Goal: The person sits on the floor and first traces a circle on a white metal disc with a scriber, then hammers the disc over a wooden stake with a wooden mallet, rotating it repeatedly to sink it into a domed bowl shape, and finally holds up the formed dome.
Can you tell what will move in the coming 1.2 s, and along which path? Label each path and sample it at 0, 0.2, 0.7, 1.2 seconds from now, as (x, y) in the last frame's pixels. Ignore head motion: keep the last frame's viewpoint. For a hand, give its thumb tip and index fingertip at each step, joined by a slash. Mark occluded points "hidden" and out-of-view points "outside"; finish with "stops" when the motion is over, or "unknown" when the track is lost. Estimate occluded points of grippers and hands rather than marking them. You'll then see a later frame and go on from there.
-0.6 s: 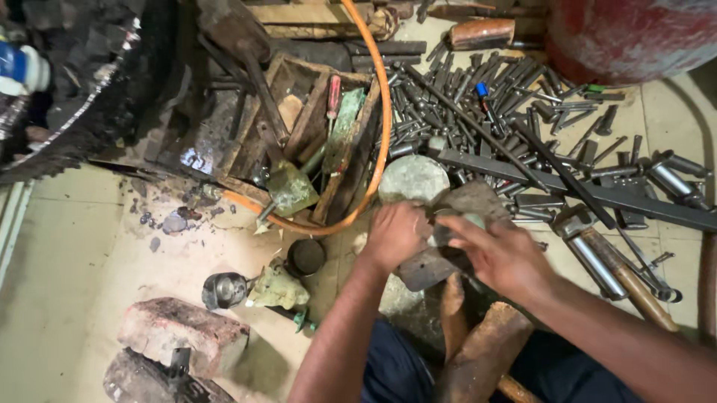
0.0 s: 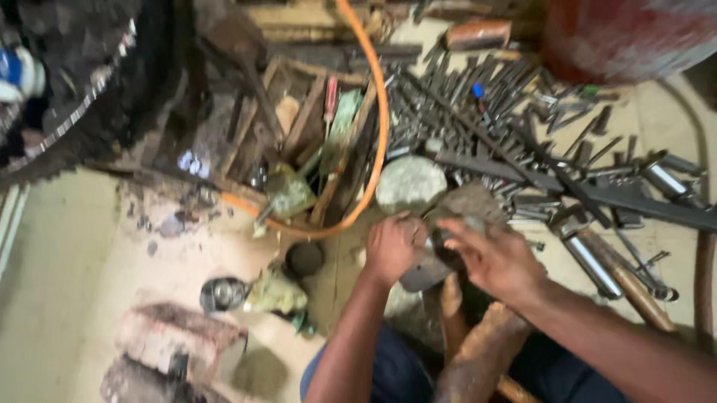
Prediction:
left hand: (421, 239)/(422, 230) (429, 220)/(427, 212) (419, 228)/(416, 226) (422, 237)/(419, 231)

